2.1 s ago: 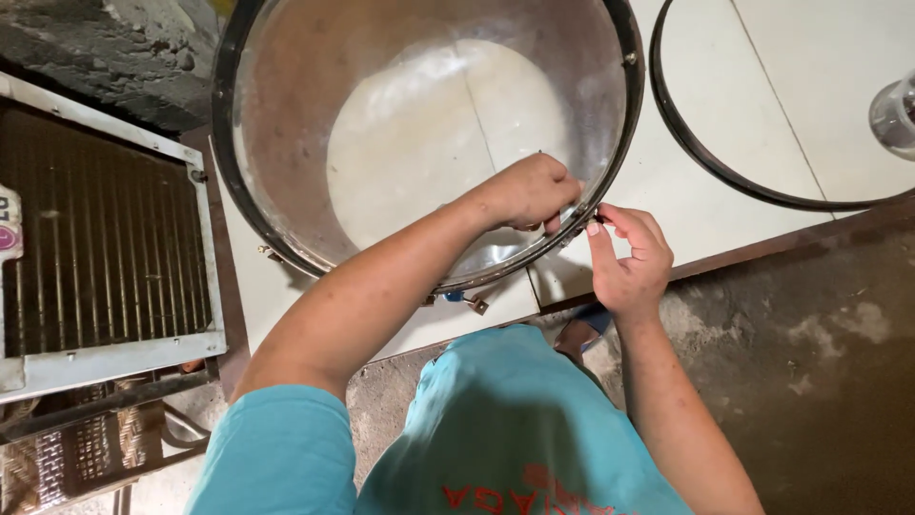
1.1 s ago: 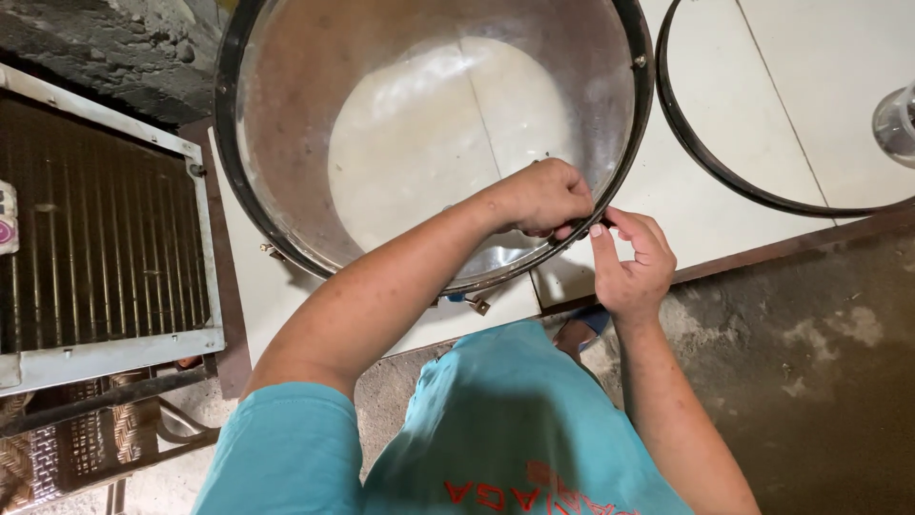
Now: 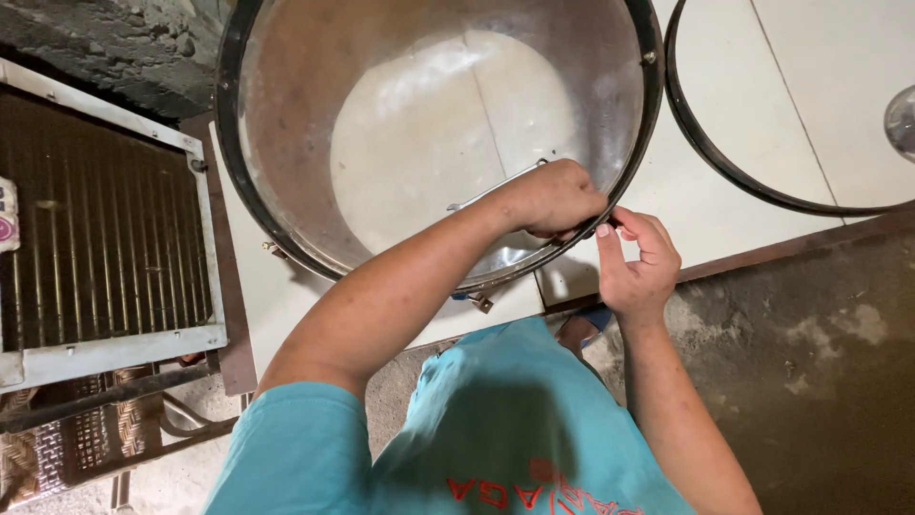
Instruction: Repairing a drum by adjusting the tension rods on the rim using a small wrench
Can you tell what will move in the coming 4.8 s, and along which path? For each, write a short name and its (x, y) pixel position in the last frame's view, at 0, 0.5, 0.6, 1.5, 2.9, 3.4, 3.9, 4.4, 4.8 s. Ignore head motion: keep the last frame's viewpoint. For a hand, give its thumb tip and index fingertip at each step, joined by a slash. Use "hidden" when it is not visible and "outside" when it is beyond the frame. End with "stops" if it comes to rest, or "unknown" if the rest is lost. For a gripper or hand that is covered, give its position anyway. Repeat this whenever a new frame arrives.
small metal tension bolt with washer: (598, 215) (596, 216) (593, 222) (589, 219) (597, 224) (602, 287) (636, 312) (625, 306) (628, 305)
left hand: (605, 211)/(582, 232) (589, 219)/(597, 215) (580, 229)/(594, 220) (595, 230)/(593, 210) (588, 232)/(594, 188) (584, 292)/(610, 290) (613, 297)/(620, 287) (620, 303)/(630, 295) (601, 315)/(634, 295)
right hand: (604, 226)/(614, 211) (633, 239)/(646, 224) (624, 236)/(636, 219) (594, 226)/(613, 211) (600, 235)/(610, 222) (615, 290)/(610, 278) (628, 327)/(649, 306) (614, 319)/(633, 302) (625, 322)/(641, 300)

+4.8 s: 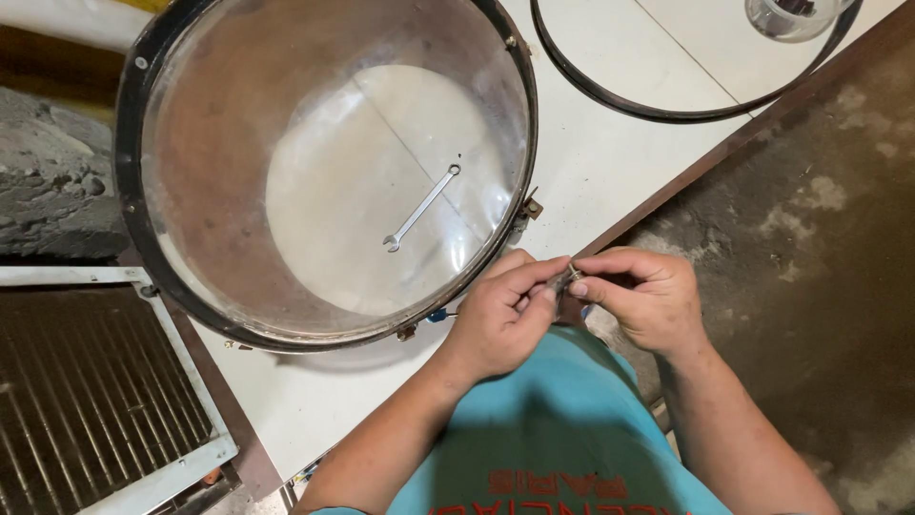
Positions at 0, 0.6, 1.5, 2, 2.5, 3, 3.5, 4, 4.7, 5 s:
small metal tension bolt with washer: (572, 272) (552, 286) (542, 297) (543, 290) (538, 280) (538, 276) (542, 288) (528, 276) stops
left hand: (548, 291)/(568, 262) (544, 280)/(548, 257) (536, 305)/(539, 275) (536, 296)/(541, 278) (522, 281)/(534, 269) (524, 276)/(534, 262) (528, 283)/(541, 270) (513, 271)/(524, 259) (516, 275)/(528, 263) (517, 278)/(528, 266)
right hand: (579, 287)/(585, 262) (547, 306)/(553, 284) (546, 302)/(542, 289) (551, 292)/(543, 282) (548, 283)/(546, 274) (547, 275)/(543, 268) (560, 272)/(554, 319) (547, 299)/(559, 256) (567, 273)/(543, 304) (548, 274)/(538, 282)

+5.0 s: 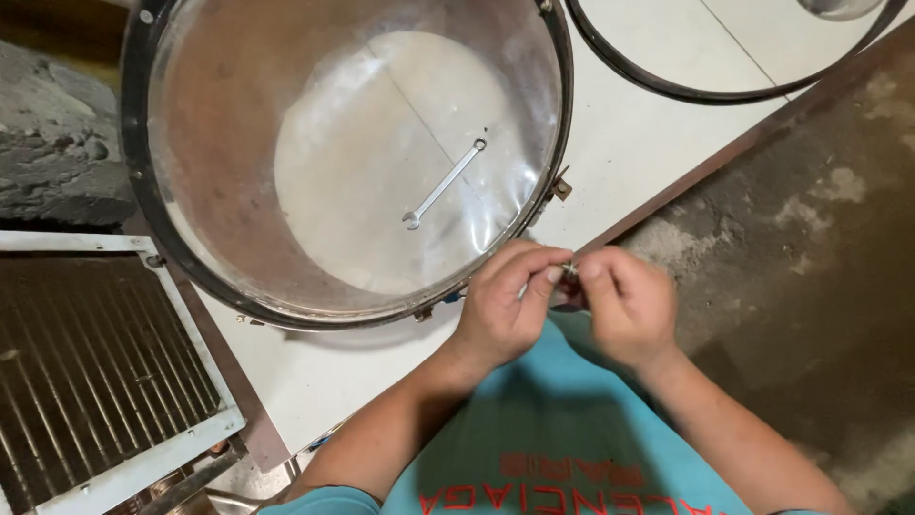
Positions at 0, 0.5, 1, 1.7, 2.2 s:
small metal tension bolt with washer: (568, 267) (553, 251) hidden hidden hidden
left hand: (553, 264)/(566, 251) (536, 250)/(549, 235) (565, 232)/(586, 221) (704, 137)/(702, 68) (703, 163)/(692, 135)
right hand: (582, 260)/(570, 268) (586, 261)/(581, 235) (580, 240)/(572, 231) (680, 131)/(668, 129) outside

